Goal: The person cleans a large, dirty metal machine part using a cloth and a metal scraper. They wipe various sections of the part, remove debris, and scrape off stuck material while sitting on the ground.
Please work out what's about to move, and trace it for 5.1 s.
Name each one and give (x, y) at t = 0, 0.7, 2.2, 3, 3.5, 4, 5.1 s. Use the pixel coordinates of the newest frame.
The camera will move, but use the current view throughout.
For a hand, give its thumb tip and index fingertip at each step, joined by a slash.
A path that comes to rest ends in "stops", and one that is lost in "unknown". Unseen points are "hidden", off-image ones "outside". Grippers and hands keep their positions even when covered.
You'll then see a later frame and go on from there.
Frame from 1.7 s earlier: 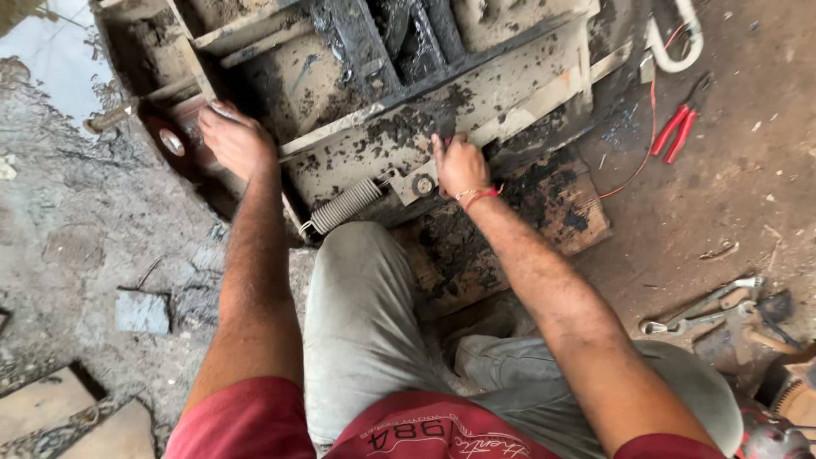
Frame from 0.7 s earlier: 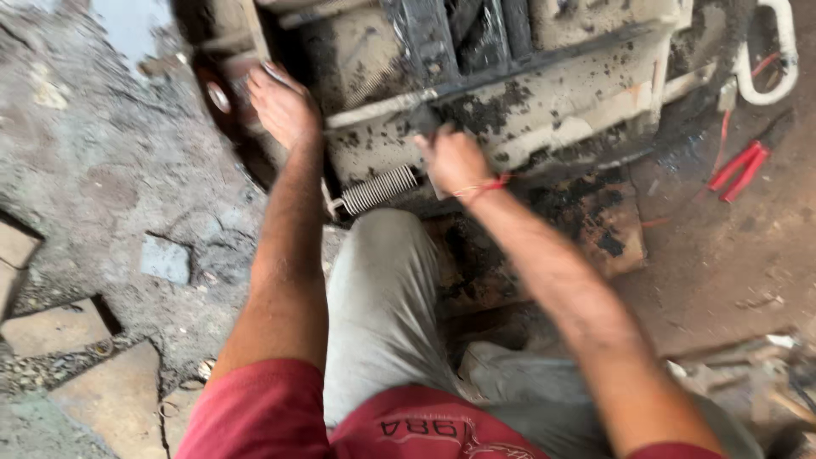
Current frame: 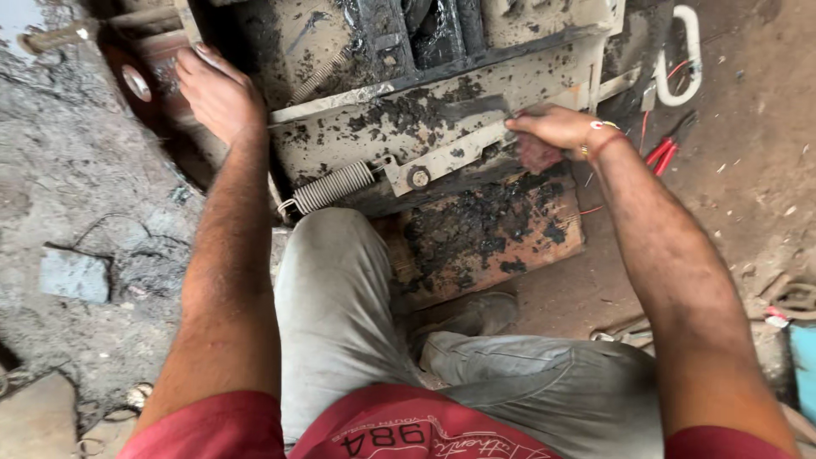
metal scraper with reddish cloth at its handle: (491, 110) (537, 92) (572, 80) (401, 135) (359, 128) (465, 122) (449, 113)
left hand: (202, 45)/(196, 54) (213, 59)/(194, 60) (202, 45)/(177, 45) (197, 58)/(165, 53) (218, 56)/(201, 59) (197, 54)/(177, 53) (210, 51)/(188, 53)
right hand: (509, 122)/(515, 140) (549, 105)/(567, 98) (573, 111)/(591, 95) (415, 153)/(420, 142) (387, 152)/(377, 125) (477, 134)/(482, 131) (476, 134)/(463, 107)

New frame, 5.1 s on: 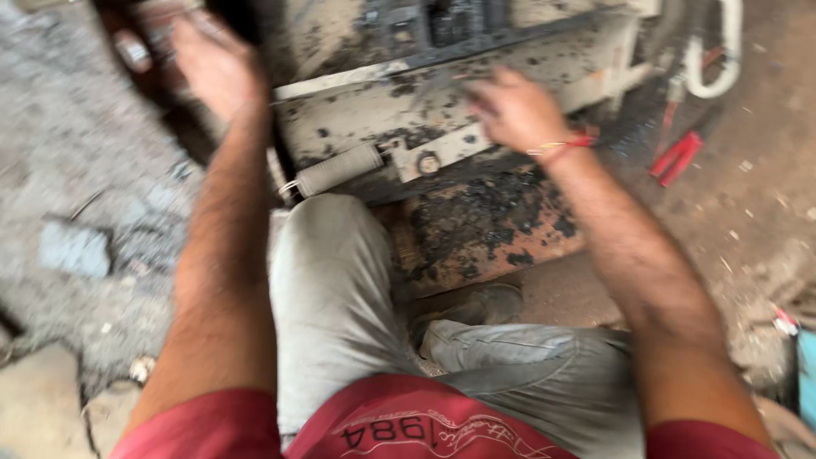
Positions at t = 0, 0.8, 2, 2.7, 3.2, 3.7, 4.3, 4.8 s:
metal scraper with reddish cloth at its handle: (456, 92) (577, 115) (583, 148) (569, 154) (535, 73) (518, 106) (488, 84) (443, 95)
left hand: (206, 15)/(183, 16) (195, 10)/(169, 11) (366, 156)/(375, 126) (351, 130)/(375, 87) (368, 140)/(367, 123) (299, 109)/(304, 87) (205, 10)/(176, 4) (208, 14)/(170, 11)
right hand: (484, 116)/(472, 87) (585, 146)/(594, 114) (589, 181)/(602, 148) (569, 183)/(579, 154) (545, 99)/(545, 93) (524, 131)/(529, 102) (494, 120)/(497, 93) (451, 128)/(452, 102)

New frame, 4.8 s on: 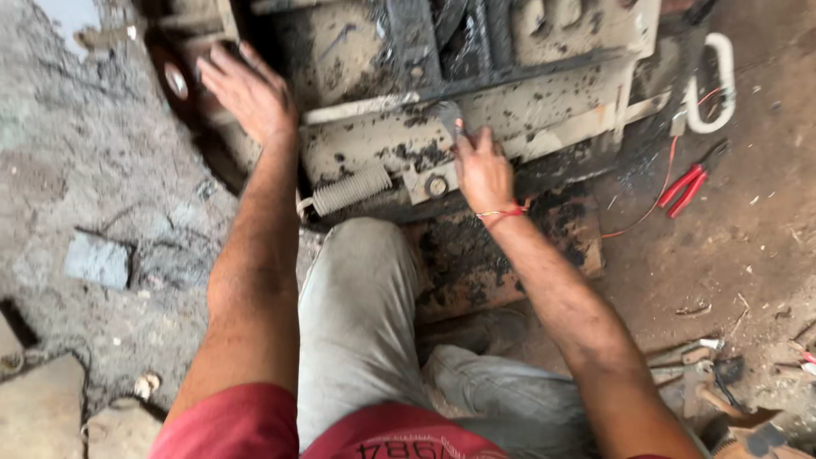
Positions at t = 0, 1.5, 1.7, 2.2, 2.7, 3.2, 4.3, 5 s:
metal scraper with reddish cloth at its handle: (453, 121) (451, 152) (423, 142) (408, 120) (487, 127) (539, 110) (623, 90) (638, 115)
right hand: (460, 152)/(460, 127) (444, 177)/(447, 150) (428, 174)/(426, 147) (430, 153)/(422, 132) (478, 145)/(486, 125) (535, 136)/(540, 115) (617, 118)/(623, 107) (634, 148)/(648, 119)

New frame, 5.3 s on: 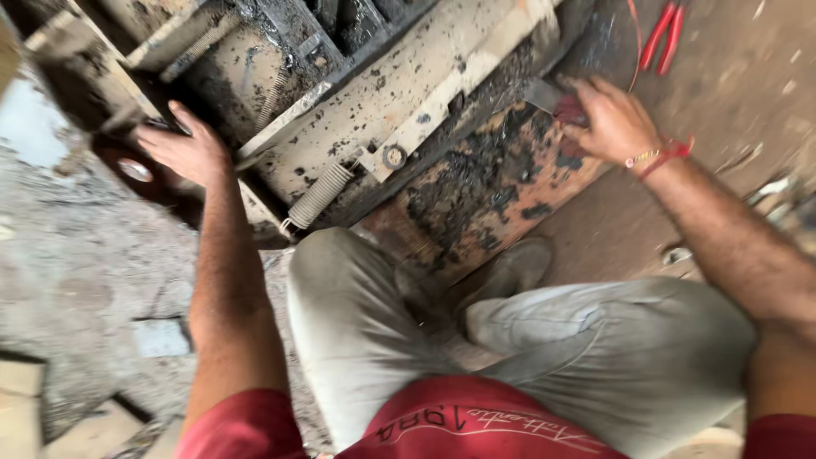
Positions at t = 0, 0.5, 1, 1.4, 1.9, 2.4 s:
metal scraper with reddish cloth at its handle: (551, 99) (509, 54) (475, 106) (497, 91) (510, 96) (447, 141)
left hand: (174, 103)/(132, 127) (344, 192)/(312, 171) (324, 189)/(313, 168) (322, 185)/(312, 166) (322, 174)/(319, 145) (321, 158)/(321, 129)
right hand: (564, 130)/(564, 80) (522, 90)/(519, 55) (505, 130)/(488, 104) (520, 122)/(515, 93) (518, 117)/(516, 81) (487, 159)/(464, 142)

